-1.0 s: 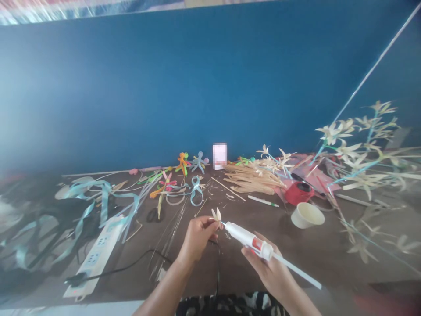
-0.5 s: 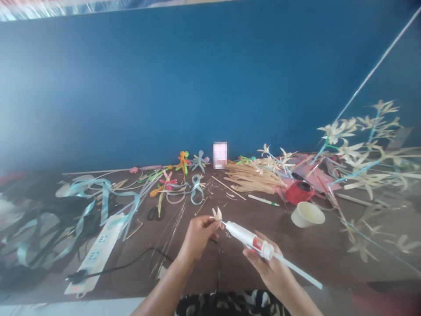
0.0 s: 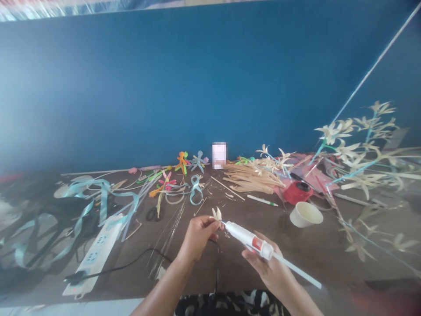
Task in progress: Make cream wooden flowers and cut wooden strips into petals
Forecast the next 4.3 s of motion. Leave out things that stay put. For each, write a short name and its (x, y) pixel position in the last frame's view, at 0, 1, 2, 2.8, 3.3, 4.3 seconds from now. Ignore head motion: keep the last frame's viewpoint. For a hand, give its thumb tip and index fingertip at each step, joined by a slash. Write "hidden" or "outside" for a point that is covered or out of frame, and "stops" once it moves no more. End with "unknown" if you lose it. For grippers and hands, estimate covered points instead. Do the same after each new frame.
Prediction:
white hot glue gun: (251, 241) (251, 242) (252, 240) (253, 240) (266, 237) (258, 207)
right hand: (245, 252)/(247, 241) (246, 255)/(250, 247) (245, 253)/(250, 248) (246, 253)/(252, 247) (257, 248)/(257, 239) (260, 218)/(265, 207)

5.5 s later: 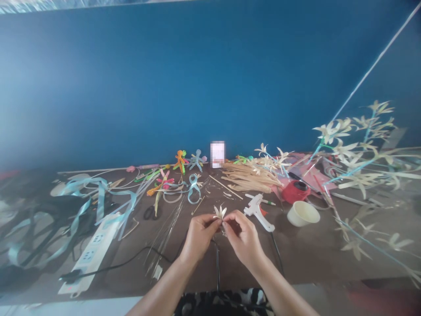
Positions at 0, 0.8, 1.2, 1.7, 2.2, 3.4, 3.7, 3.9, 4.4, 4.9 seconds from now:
small cream wooden flower: (220, 214) (217, 214) (219, 216) (218, 215) (215, 213) (222, 234) (224, 241) (225, 233) (218, 230) (215, 215)
left hand: (223, 221)/(225, 223) (219, 220)/(223, 221) (218, 221)/(224, 224) (220, 220)/(225, 223) (217, 220)/(220, 219) (225, 238)/(228, 236) (227, 241)/(230, 236) (228, 241)/(230, 238) (220, 233)/(224, 233) (217, 218)/(221, 219)
right hand: (228, 223)/(226, 226) (226, 227)/(219, 219) (226, 229)/(220, 222) (228, 230)/(223, 221) (224, 223)/(220, 225) (225, 237)/(221, 237) (226, 241)/(221, 240) (225, 240)/(222, 242) (221, 237)/(218, 230) (225, 221)/(222, 221)

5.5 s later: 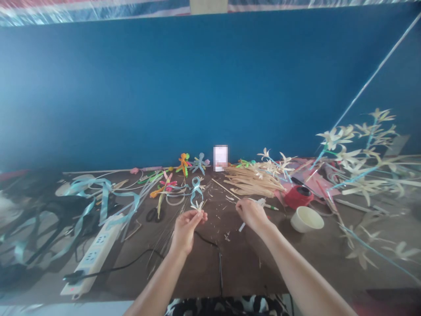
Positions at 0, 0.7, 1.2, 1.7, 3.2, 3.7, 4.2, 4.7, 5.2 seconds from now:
small cream wooden flower: (199, 209) (200, 210) (198, 206) (201, 206) (206, 204) stops
left hand: (201, 215)/(201, 213) (202, 216)/(206, 217) (198, 211)/(202, 208) (198, 207)/(204, 204) (207, 210)/(211, 208) (206, 210)/(208, 213) (206, 210)/(207, 213) (204, 208)/(208, 209) (207, 209)/(211, 211)
right hand: (240, 209)/(238, 212) (233, 203)/(231, 205) (223, 201)/(220, 201) (216, 212)/(217, 212) (214, 216)/(212, 220) stops

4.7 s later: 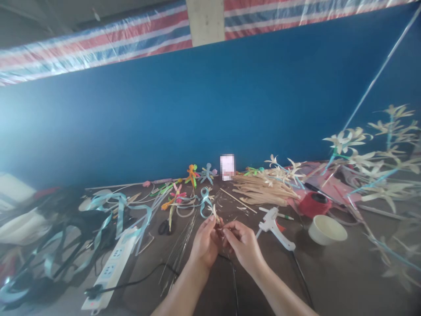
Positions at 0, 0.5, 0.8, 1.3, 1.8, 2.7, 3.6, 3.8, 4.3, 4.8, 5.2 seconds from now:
small cream wooden flower: (214, 214) (216, 214) (215, 214) (215, 214) (215, 214) (218, 219) (220, 224) (225, 227) (229, 229) stops
left hand: (214, 219)/(218, 220) (217, 220)/(221, 222) (217, 220)/(221, 222) (216, 220)/(221, 221) (217, 221)/(222, 223) (220, 228)/(221, 226) (221, 229)/(223, 232) (222, 231)/(225, 230) (226, 233)/(228, 232) (227, 235)/(229, 232) (227, 235)/(230, 236)
right hand: (226, 229)/(224, 234) (226, 229)/(223, 233) (226, 229)/(224, 232) (225, 229)/(223, 234) (226, 230)/(223, 233) (226, 230)/(226, 237) (237, 234)/(239, 223) (241, 241)/(238, 232) (236, 243)/(230, 241) (235, 242)/(226, 238) (234, 256)/(229, 247)

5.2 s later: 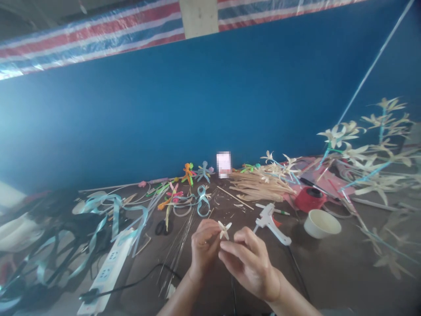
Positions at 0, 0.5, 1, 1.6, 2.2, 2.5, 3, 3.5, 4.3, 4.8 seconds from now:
small cream wooden flower: (224, 230) (229, 238) (216, 225) (219, 221) (222, 224) (231, 238) (233, 244) (234, 251) (230, 247) (230, 248)
small cream wooden petal: hidden hidden (239, 206) (228, 215) (231, 224) (238, 229) (238, 237) (236, 243) stops
left hand: (223, 235)/(226, 235) (227, 240)/(230, 239) (218, 232)/(220, 231) (221, 228)/(222, 226) (225, 231)/(227, 231) (229, 242)/(233, 237) (230, 249)/(235, 248) (234, 255)/(238, 258) (232, 257)/(232, 254) (230, 256)/(231, 254)
right hand: (229, 256)/(224, 248) (238, 228)/(238, 238) (246, 205)/(242, 206) (240, 216)/(236, 219) (233, 226)/(231, 227) (237, 229)/(239, 234) (238, 234)/(238, 241) (237, 241)/(238, 249) (235, 241)/(236, 250) (238, 237)/(239, 246)

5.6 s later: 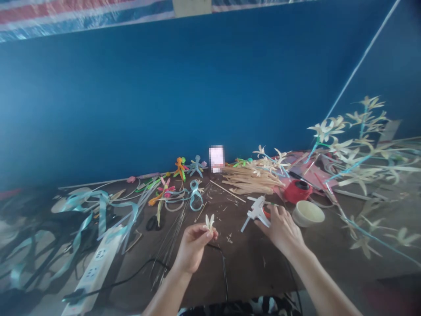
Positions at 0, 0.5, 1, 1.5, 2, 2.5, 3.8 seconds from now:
white hot glue gun: (258, 211) (252, 210) (225, 241) (231, 241) (232, 244) (231, 247) (238, 248)
left hand: (211, 235)/(210, 234) (205, 229)/(203, 229) (207, 228)/(206, 228) (209, 229)/(207, 229) (209, 229)/(207, 228) (208, 230)/(207, 229) (210, 232)/(209, 231)
right hand: (261, 220)/(267, 209) (265, 220)/(266, 214) (247, 273)/(238, 264) (244, 271)/(236, 268) (243, 273)/(234, 268) (242, 275)/(234, 266) (246, 277)/(237, 269)

